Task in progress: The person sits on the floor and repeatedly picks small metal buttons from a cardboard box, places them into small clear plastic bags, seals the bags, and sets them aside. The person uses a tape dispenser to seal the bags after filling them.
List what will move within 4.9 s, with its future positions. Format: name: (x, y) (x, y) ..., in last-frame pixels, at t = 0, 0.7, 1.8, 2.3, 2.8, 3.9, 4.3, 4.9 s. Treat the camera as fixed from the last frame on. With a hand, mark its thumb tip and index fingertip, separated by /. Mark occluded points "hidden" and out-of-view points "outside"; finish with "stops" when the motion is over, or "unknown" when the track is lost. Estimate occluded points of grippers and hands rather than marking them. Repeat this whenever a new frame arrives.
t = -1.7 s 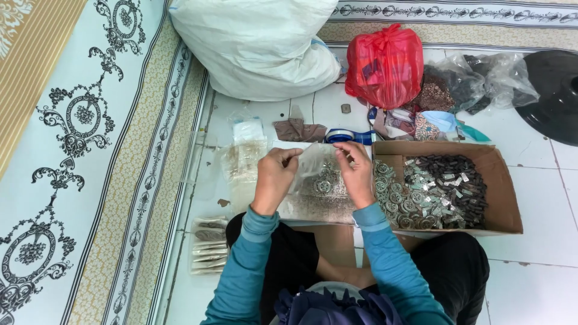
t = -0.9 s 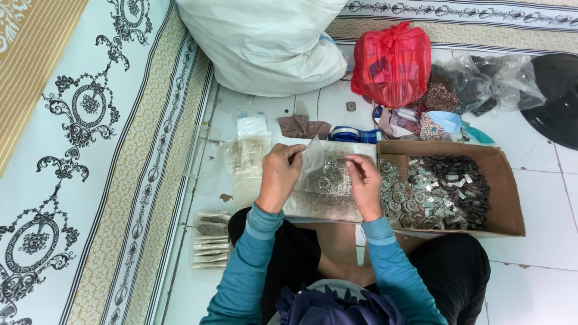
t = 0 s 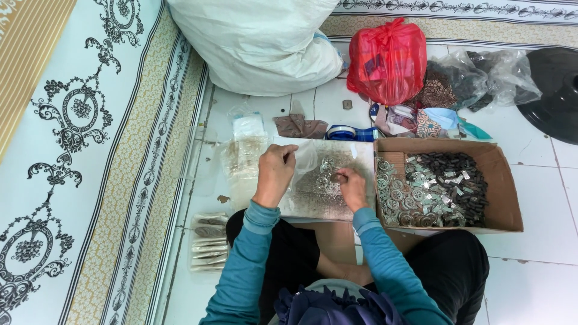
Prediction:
small clear plastic bag: (305, 162) (306, 156) (313, 160) (315, 163) (315, 165) (311, 162) (319, 164) (314, 164)
round metal button: (322, 182) (322, 182) (333, 165) (337, 172) (338, 142) hidden hidden hidden
left hand: (290, 154)/(295, 148) (289, 145)/(296, 134) (295, 150)/(302, 138) (298, 154)/(305, 144) (296, 153)/(302, 143) (295, 149)/(300, 140) (305, 152)/(312, 140) (298, 155)/(304, 144)
right hand: (338, 178)/(337, 173) (325, 167)/(323, 160) (329, 164)/(333, 157) (337, 172)/(338, 170) (335, 141)/(334, 136) (324, 151)/(320, 145) (330, 162)/(331, 150) (326, 169)/(328, 157)

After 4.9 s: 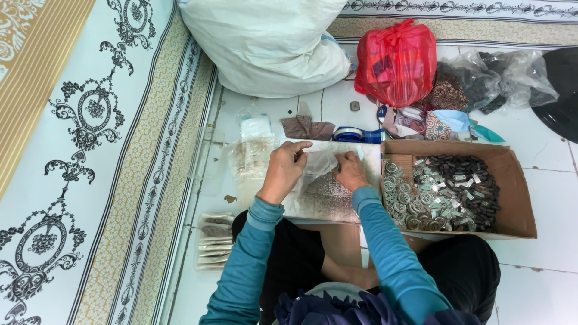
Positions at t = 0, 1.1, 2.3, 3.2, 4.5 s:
small clear plastic bag: (319, 164) (309, 169) (304, 165) (310, 145) (325, 198)
left hand: (303, 155)/(308, 144) (292, 156)/(297, 143) (262, 167)/(267, 158) (260, 172)/(264, 163) (321, 204)/(328, 190)
right hand: (332, 170)/(334, 157) (338, 155)/(327, 145) (316, 166)/(318, 163) (318, 144)/(323, 146) (327, 225)/(325, 209)

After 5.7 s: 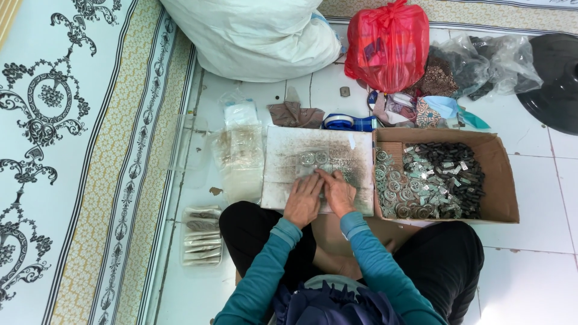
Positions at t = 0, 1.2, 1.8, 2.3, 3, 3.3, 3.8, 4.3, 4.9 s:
left hand: (318, 196)/(323, 179) (305, 186)/(303, 187) (310, 198)/(314, 192) (306, 190)/(303, 191) (308, 195)/(311, 187) (310, 187)/(310, 183) (303, 185)/(310, 178) stops
right hand: (326, 181)/(316, 172) (325, 189)/(328, 187) (326, 191)/(322, 190) (327, 188)/(330, 189) (328, 192)/(327, 185) (327, 183)/(330, 180) (325, 173)/(333, 178) (361, 129)/(364, 127) (366, 119)/(369, 121)

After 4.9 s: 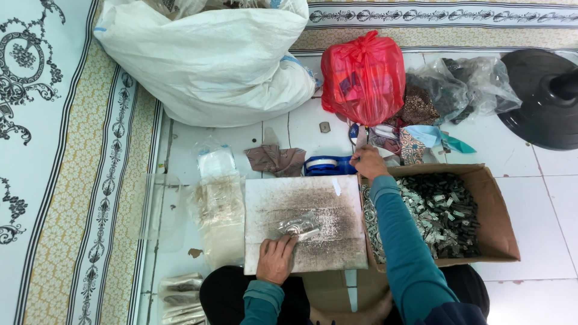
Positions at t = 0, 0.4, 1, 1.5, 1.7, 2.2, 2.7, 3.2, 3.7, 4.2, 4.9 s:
small clear plastic bag: (299, 226) (299, 226) (298, 225) (297, 227) (298, 225) (303, 230) (292, 232) (299, 232) (299, 236) (232, 275) (175, 305)
strip of clear tape: hidden (348, 162) (365, 149) (347, 165) (339, 173) (315, 196) (293, 223) (306, 230) hidden hidden hidden
left hand: (289, 248)/(295, 235) (289, 247)/(296, 234) (288, 246)/(295, 235) (289, 247)/(295, 235) (289, 247)/(296, 234) (289, 246)/(302, 237) (289, 247)/(301, 238) (293, 249)/(302, 240) (288, 246)/(297, 238) (217, 277)/(229, 268) (184, 322)/(174, 310)
right hand: (350, 161)/(352, 162) (352, 163)/(350, 157) (369, 157)/(369, 146) (369, 153)/(368, 140) (364, 149)/(372, 133) (319, 210)/(309, 178) (308, 231)/(287, 209) (307, 231)/(299, 189) (305, 244)/(305, 229) (242, 276)/(239, 271) (187, 303)/(182, 300)

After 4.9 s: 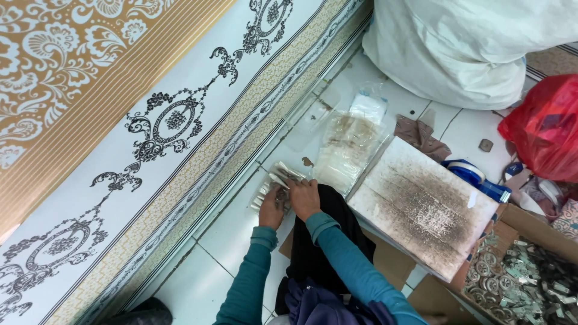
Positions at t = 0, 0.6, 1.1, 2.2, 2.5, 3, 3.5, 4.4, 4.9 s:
brown cloth rag: (421, 138) (421, 138) (422, 137) (430, 194) (456, 207) (445, 214) (409, 183) (432, 142) (427, 141)
left hand: (281, 198)/(279, 185) (410, 187)/(420, 183) (401, 189)/(411, 187) (457, 200)/(458, 192) (469, 226)/(462, 204) (456, 208)/(456, 213) (407, 174)/(418, 180) (404, 189)/(405, 178) (462, 219)/(472, 212)
right hand: (291, 188)/(288, 183) (439, 187)/(435, 178) (420, 134)/(434, 134) (466, 210)/(433, 195) (473, 225)/(471, 205) (437, 219)/(448, 197) (427, 214)/(436, 187) (456, 154)/(467, 143) (527, 234)/(533, 225)

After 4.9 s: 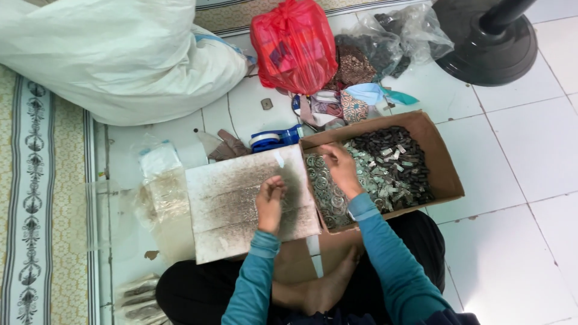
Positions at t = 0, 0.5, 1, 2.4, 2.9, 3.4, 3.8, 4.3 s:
round metal button: hidden hidden (355, 204) (278, 201) stops
round metal button: hidden hidden hidden hidden (340, 194) (272, 194) stops
left hand: (279, 189)/(280, 177) (365, 204)/(368, 201) (345, 202)/(349, 191) (339, 213)/(339, 211) (340, 198)/(340, 194) (266, 204)/(259, 191) (338, 203)/(340, 190) (329, 193)/(331, 183)
right hand: (324, 154)/(322, 145) (375, 203)/(373, 195) (361, 207)/(359, 201) (355, 211)/(349, 204) (346, 202)/(346, 196) (286, 188)/(284, 184) (338, 202)/(339, 193) (344, 196)/(341, 190)

